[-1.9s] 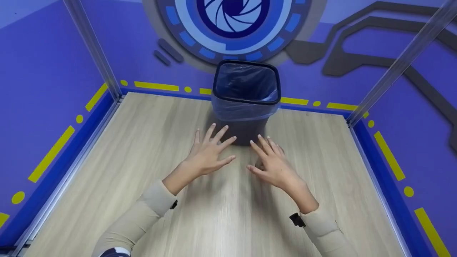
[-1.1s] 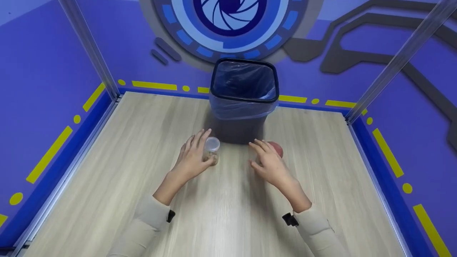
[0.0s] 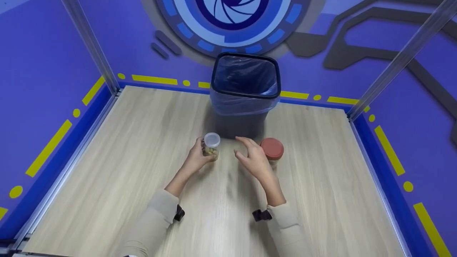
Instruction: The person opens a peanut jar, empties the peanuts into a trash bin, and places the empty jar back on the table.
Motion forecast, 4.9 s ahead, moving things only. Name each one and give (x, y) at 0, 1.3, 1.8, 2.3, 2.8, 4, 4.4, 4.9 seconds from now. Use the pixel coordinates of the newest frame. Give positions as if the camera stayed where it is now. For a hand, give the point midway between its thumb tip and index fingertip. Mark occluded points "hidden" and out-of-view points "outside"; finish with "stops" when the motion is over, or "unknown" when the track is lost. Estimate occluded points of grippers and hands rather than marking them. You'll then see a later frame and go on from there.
small clear peanut jar: (211, 147) (214, 143) (220, 141) (223, 137) (223, 136) (223, 138) (224, 137) (226, 134)
clear round jar lid: (212, 139) (216, 135) (226, 135) (233, 132) (234, 131) (234, 134) (234, 134) (236, 130)
left hand: (213, 149) (219, 144) (224, 145) (227, 140) (227, 137) (227, 140) (229, 140) (230, 136)
right hand: (238, 147) (236, 139) (236, 134) (235, 131) (236, 132) (233, 136) (234, 137) (236, 130)

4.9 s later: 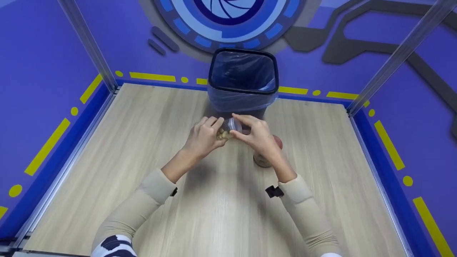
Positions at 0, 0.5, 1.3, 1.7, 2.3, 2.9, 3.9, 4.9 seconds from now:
right hand: (234, 126) (233, 125) (231, 132) (231, 135) (231, 126) (230, 130) (229, 125) (229, 133)

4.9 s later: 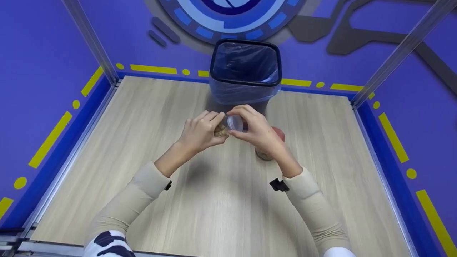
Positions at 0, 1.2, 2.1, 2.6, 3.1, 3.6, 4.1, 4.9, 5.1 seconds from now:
clear round jar lid: (235, 123) (236, 126) (235, 124) (235, 125) (237, 123) (238, 126) (233, 146) (225, 152) (224, 151)
right hand: (231, 126) (233, 129) (233, 127) (233, 128) (235, 127) (238, 130) (233, 153) (225, 154) (224, 152)

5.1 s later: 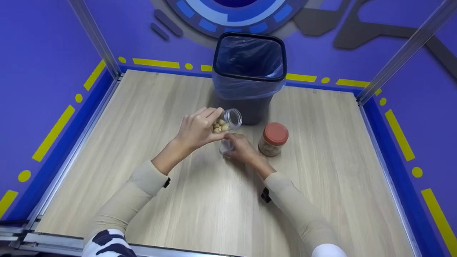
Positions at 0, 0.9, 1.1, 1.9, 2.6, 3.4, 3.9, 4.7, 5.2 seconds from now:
small clear peanut jar: (224, 123) (222, 121) (220, 118) (216, 97) (216, 73) (225, 51) (227, 46) (232, 42) (234, 44)
left hand: (227, 125) (225, 124) (223, 120) (218, 100) (219, 76) (227, 53) (227, 47) (231, 38) (231, 42)
right hand: (227, 148) (231, 141) (242, 132) (293, 82) (284, 64) (284, 67) stops

